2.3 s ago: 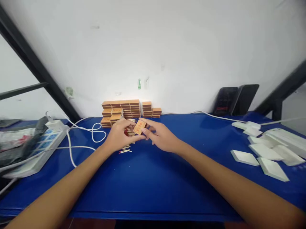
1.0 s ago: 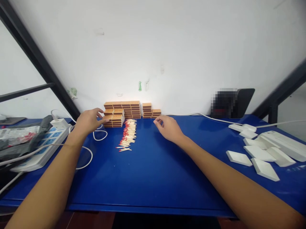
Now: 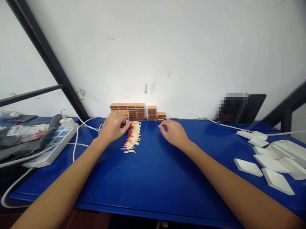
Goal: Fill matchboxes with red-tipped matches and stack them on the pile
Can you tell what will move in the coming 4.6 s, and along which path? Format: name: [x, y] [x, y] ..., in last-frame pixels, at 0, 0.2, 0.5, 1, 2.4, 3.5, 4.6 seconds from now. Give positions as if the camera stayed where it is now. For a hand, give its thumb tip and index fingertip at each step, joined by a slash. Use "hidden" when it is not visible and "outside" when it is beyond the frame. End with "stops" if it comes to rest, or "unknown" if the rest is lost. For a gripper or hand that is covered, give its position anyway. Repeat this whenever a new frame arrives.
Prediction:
white matchbox tray: [248, 167] [248, 167] [248, 167] [219, 152] [141, 126] [135, 120] [138, 124]
small bunch of red-tipped matches: hidden hidden hidden hidden [144, 142] [148, 147] [123, 154]
left hand: [131, 122]/[129, 123] [133, 124]/[131, 125] [136, 126]/[134, 128] [145, 133]/[143, 134] [141, 131]/[140, 124] [136, 123]/[134, 117] [139, 127]/[138, 124]
right hand: [162, 125]/[162, 130] [162, 126]/[162, 130] [178, 134]/[179, 131] [223, 158]/[223, 153] [150, 141]/[150, 143] [151, 145]/[152, 144] [128, 153]/[128, 154]

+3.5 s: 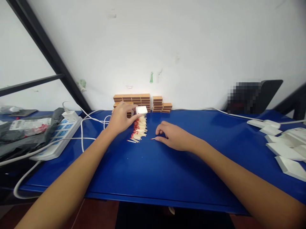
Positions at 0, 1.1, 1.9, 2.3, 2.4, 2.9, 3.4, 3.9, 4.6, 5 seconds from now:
white matchbox tray: [142, 110] [145, 115] [145, 116] [146, 116] [146, 117] [152, 121] [145, 113] [146, 114] stops
small bunch of red-tipped matches: [154, 139] [129, 146] [136, 146] [137, 146] [139, 147] [153, 124] hidden hidden hidden hidden
left hand: [141, 115]/[139, 109] [145, 119]/[143, 116] [145, 120]/[143, 116] [145, 121]/[142, 119] [145, 121]/[143, 118] [150, 127]/[151, 117] [145, 118]/[143, 113] stops
right hand: [157, 136]/[158, 136] [134, 145]/[134, 146] [140, 144]/[142, 146] [142, 144]/[144, 147] [144, 143]/[146, 145] [157, 121]/[157, 122] [146, 134]/[147, 136] [140, 142]/[141, 145] [139, 140]/[140, 143] [141, 144]/[143, 145]

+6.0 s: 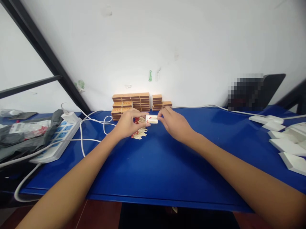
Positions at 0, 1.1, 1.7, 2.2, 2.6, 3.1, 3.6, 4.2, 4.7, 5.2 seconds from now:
white matchbox tray: [152, 119] [145, 113] [144, 113] [149, 116] [151, 117] [152, 120] [146, 112] [146, 112] [148, 115] [150, 117]
small bunch of red-tipped matches: hidden hidden [138, 143] [152, 117] [152, 119] [153, 121] hidden hidden hidden hidden
small bunch of red-tipped matches: hidden hidden hidden hidden hidden hidden hidden [135, 139] [144, 127] [150, 119]
left hand: [150, 125]/[150, 115] [143, 118]/[143, 112] [143, 118]/[143, 112] [147, 121]/[147, 114] [150, 124]/[150, 114] [151, 125]/[151, 115] [145, 117]/[144, 109] [144, 117]/[144, 111] [145, 121]/[146, 114] [150, 123]/[149, 115]
right hand: [159, 117]/[159, 119] [140, 139]/[142, 141] [143, 139]/[145, 141] [159, 117]/[159, 118] [158, 118]/[158, 120] [157, 119]/[157, 121] [135, 142]/[138, 141] [138, 139]/[140, 141] [149, 126]/[150, 128] [154, 119]/[154, 120]

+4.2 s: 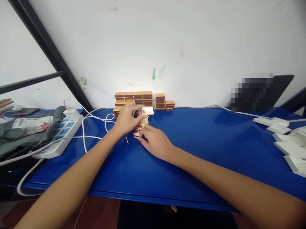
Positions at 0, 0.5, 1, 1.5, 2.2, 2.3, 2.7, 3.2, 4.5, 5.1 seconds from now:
white matchbox tray: [148, 111] [150, 114] [152, 116] [148, 112] [148, 112] [148, 113] [153, 118] [150, 115] stops
small bunch of red-tipped matches: [136, 137] [146, 126] [152, 117] hidden hidden hidden hidden hidden hidden hidden
small bunch of red-tipped matches: hidden hidden hidden hidden [137, 139] [138, 140] [153, 118] hidden hidden hidden
left hand: [146, 115]/[146, 110] [147, 119]/[148, 113] [152, 121]/[151, 113] [146, 117]/[147, 109] [146, 118]/[147, 110] [146, 118]/[147, 110] [151, 123]/[152, 114] [148, 119]/[148, 113] [148, 120]/[148, 113] [150, 119]/[149, 114]
right hand: [140, 137]/[141, 139] [151, 124]/[151, 126] [156, 117]/[156, 119] [141, 137]/[141, 138] [142, 138]/[144, 140] [143, 137]/[145, 139] [160, 117]/[159, 119] [148, 138]/[149, 138] [151, 130]/[152, 132] [154, 126]/[154, 128]

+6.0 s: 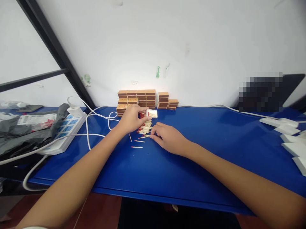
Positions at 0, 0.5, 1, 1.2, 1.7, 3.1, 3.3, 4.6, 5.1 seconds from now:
white matchbox tray: [152, 113] [153, 115] [154, 114] [153, 112] [153, 112] [153, 112] [153, 111] [152, 112] [159, 119]
small bunch of red-tipped matches: [146, 136] [155, 121] [155, 116] hidden hidden hidden hidden hidden hidden
left hand: [150, 118]/[150, 111] [152, 119]/[152, 114] [153, 118]/[153, 114] [151, 116]/[152, 109] [151, 117]/[151, 109] [152, 116]/[150, 111] [152, 116]/[150, 112] [150, 117]/[150, 111] [158, 125]/[159, 116]
right hand: [152, 136]/[153, 137] [160, 121]/[160, 123] [159, 120]/[158, 122] [147, 137]/[148, 137] [144, 140]/[145, 143] [146, 140]/[148, 139] [141, 148]/[143, 149] [152, 128]/[154, 130] [161, 118]/[163, 118]

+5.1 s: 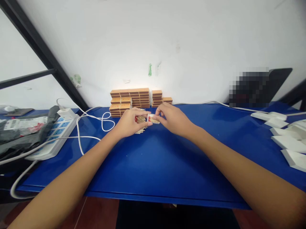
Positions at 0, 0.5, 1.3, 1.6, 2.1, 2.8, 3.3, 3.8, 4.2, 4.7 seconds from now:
white matchbox tray: [153, 118] [145, 110] [146, 112] [146, 111] [146, 112] [146, 112] [149, 115] [147, 111] stops
small bunch of red-tipped matches: hidden hidden [132, 136] [133, 138] [132, 142] [132, 142] [149, 115] hidden hidden hidden
red-tipped match: hidden hidden hidden hidden hidden [131, 139] [131, 139] [131, 139] [136, 137] [137, 135]
left hand: [152, 125]/[152, 115] [145, 114]/[143, 107] [146, 116]/[144, 112] [145, 116]/[143, 109] [145, 116]/[143, 111] [145, 116]/[143, 113] [148, 119]/[147, 112] [144, 116]/[145, 112] [146, 116]/[144, 110] [147, 116]/[144, 111]
right hand: [155, 117]/[157, 117] [143, 131]/[145, 133] [138, 136]/[137, 137] [137, 136]/[140, 137] [136, 140]/[138, 142] [137, 140]/[138, 142] [154, 113]/[154, 115] [142, 126]/[142, 128] [140, 135]/[142, 137] [142, 133]/[143, 135]

